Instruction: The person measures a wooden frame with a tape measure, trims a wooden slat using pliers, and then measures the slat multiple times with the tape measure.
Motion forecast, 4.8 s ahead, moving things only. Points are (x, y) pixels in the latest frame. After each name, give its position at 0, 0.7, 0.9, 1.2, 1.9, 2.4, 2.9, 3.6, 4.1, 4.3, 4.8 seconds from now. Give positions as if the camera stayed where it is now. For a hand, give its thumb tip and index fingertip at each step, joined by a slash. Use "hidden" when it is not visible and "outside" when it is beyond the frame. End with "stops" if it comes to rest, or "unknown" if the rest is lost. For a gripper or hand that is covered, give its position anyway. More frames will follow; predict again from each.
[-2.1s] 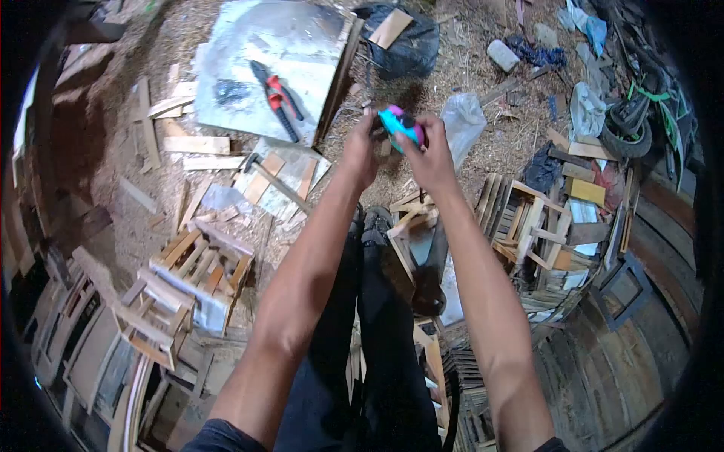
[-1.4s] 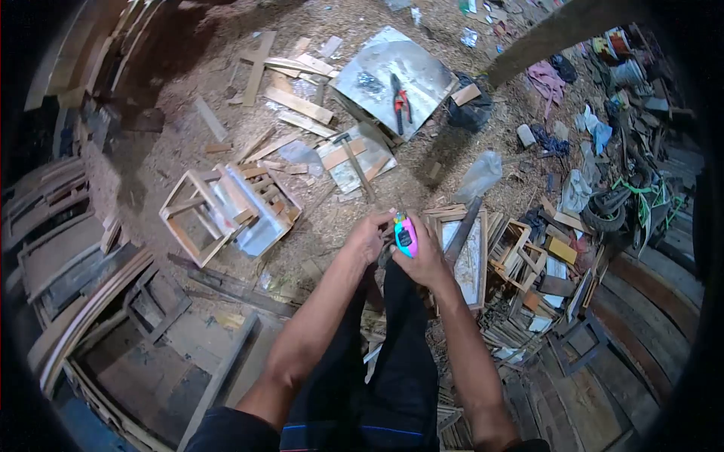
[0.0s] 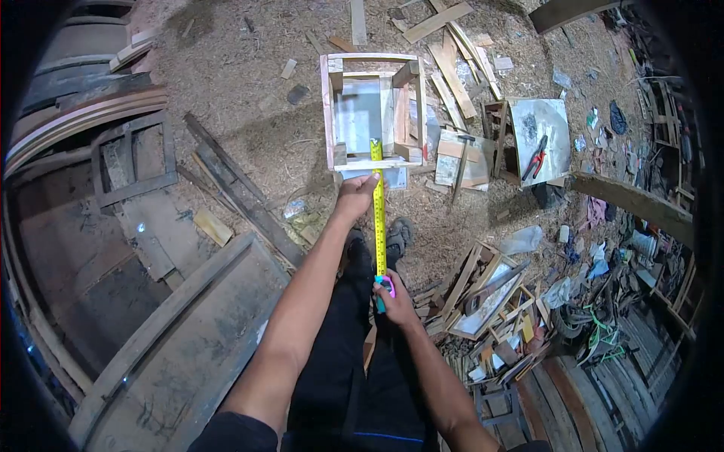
teal and pink tape measure: (384, 290) (381, 228) stops
left hand: (378, 175)/(385, 184) (311, 126)/(310, 120) (316, 104)/(319, 102) (321, 102)/(330, 106) (322, 99)/(335, 110) (323, 101)/(338, 112) (324, 100)/(336, 110) stops
right hand: (376, 285)/(381, 272) (375, 217)/(375, 211) stops

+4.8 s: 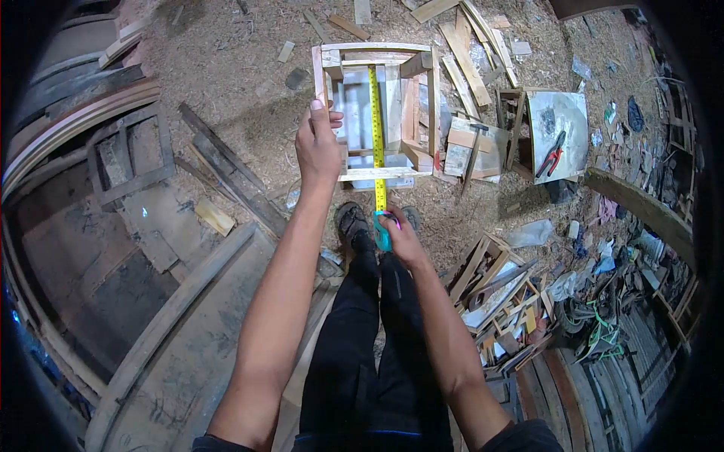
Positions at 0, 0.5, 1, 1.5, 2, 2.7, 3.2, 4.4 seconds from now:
teal and pink tape measure: (385, 228) (384, 228) (385, 228) (385, 227) (386, 226) (387, 227) (398, 270) (434, 320)
open wooden box frame: (376, 112) (376, 111) (377, 111) (377, 109) (375, 110) (376, 110) (370, 109) (358, 95)
left hand: (315, 103)/(332, 105) (315, 103)/(331, 107) (315, 103)/(334, 112) (314, 103)/(332, 112) (313, 101)/(330, 110) (314, 102)/(334, 113) (309, 110)/(321, 110) (451, 268)/(450, 272)
right hand: (381, 218)/(380, 211) (381, 217)/(380, 209) (381, 219)/(380, 211) (381, 218)/(381, 209) (382, 218)/(383, 209) (382, 217)/(383, 211) (391, 265)/(398, 249) (429, 319)/(435, 302)

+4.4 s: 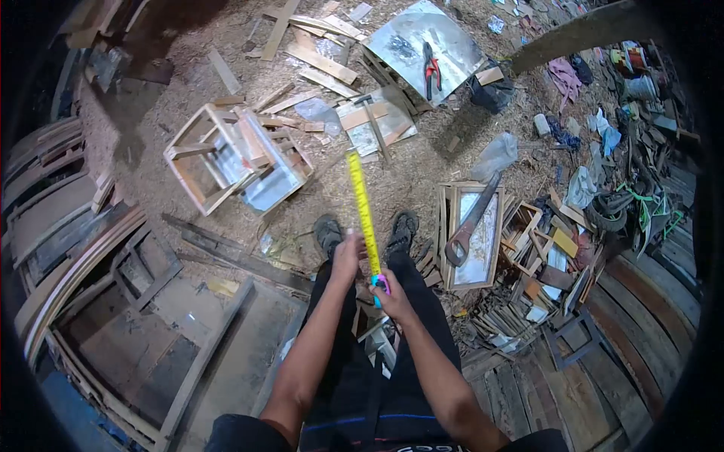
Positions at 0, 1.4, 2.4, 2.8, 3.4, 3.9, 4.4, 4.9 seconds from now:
teal and pink tape measure: (380, 288) (395, 173) (399, 181) (399, 181) (400, 174) (396, 169) (395, 169) (397, 163)
short wooden slat: (397, 132) (367, 107) (359, 101) (361, 102) (371, 112) (378, 138) (384, 140) (389, 142)
left hand: (349, 230)/(365, 236) (367, 120)/(372, 112) (359, 113)/(369, 108) (360, 115)/(371, 110) (367, 124)/(375, 119) (370, 149)/(374, 142) stops
right hand: (369, 288)/(374, 271) (391, 169)/(390, 162) (391, 176)/(390, 168) (391, 176)/(390, 169) (394, 171)/(393, 163) (387, 166)/(389, 160) (388, 165)/(390, 161) (390, 161)/(396, 154)

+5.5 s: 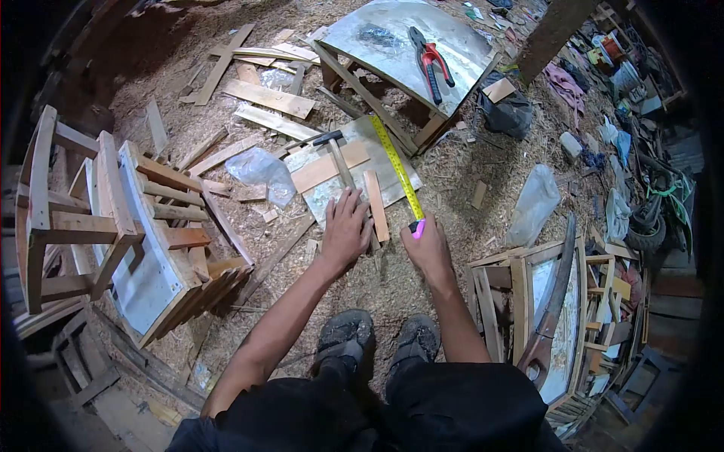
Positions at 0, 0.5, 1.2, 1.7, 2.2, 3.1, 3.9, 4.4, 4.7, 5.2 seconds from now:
teal and pink tape measure: (417, 228) (411, 217) (399, 215) (404, 208) (405, 227) stops
left hand: (369, 223)/(367, 203) (369, 223)/(367, 203) (357, 220)/(354, 197) (337, 190)/(333, 171) (273, 269)/(267, 224) unknown
right hand: (408, 228)/(427, 218) (399, 218)/(419, 199) (386, 217)/(403, 193) (386, 198)/(391, 192) (427, 224)/(431, 237) outside outside (315, 341)/(314, 323) (300, 228)/(294, 223) (311, 225)/(306, 222)

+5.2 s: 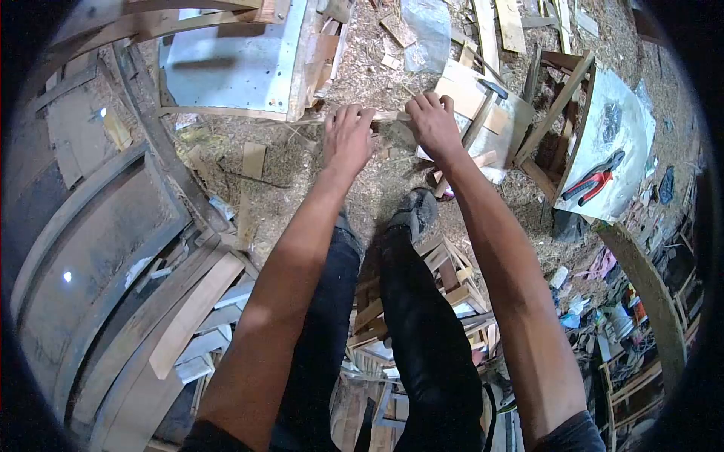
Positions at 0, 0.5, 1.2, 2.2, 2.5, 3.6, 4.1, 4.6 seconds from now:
long weathered wooden slat: (362, 116) (323, 170) (398, 213) (469, 102) (462, 39) stops
long pale wooden slat: outside outside outside outside outside outside hidden (696, 225)
left hand: (366, 131)/(371, 112) (345, 168)/(348, 158) (418, 252)/(415, 230) (473, 12)/(463, 15) outside outside unknown
right hand: (415, 118)/(414, 110) (420, 140)/(417, 116) (504, 146)/(499, 133) (539, 15)/(542, 11) (497, 5)/outside outside (647, 132)/(635, 115) (590, 392)/(615, 320)

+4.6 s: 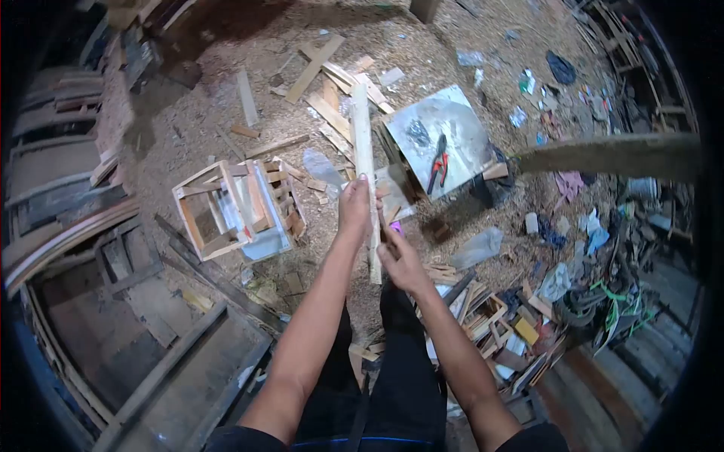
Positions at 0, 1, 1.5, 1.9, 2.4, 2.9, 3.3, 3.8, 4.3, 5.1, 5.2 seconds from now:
long pale wooden slat: (365, 181) (402, 206) (395, 205) (394, 225) (397, 229) (397, 222) (398, 207) (382, 197) (369, 211) (365, 229) (365, 229)
red-handled pliers: (439, 162) (440, 160) (455, 201) (434, 229) (430, 232) (436, 217) (436, 201) (413, 185) (383, 211) (370, 271) (367, 270)
red and black pliers handle sleeve: (433, 177) (434, 180) (427, 196) (391, 247) (355, 295) (355, 295) (355, 295) (355, 295) (355, 295) (353, 282) (353, 280)
left hand: (362, 175)/(372, 185) (403, 190)/(408, 194) (402, 186)/(403, 195) (402, 209)/(403, 217) (402, 215)/(400, 224) (402, 211)/(399, 216) (411, 194)/(407, 200) (389, 188)/(384, 190) (370, 221)/(366, 214) (350, 277)/(347, 271) (352, 282)/(349, 274)
right hand: (378, 250)/(386, 227) (437, 165)/(449, 159) (454, 210)/(451, 206) (436, 237)/(421, 233) (438, 243)/(423, 239) (435, 226)/(429, 226) (434, 208)/(426, 204) (407, 190)/(403, 191) (378, 219)/(383, 217) (367, 275)/(371, 273) (362, 275)/(365, 274)

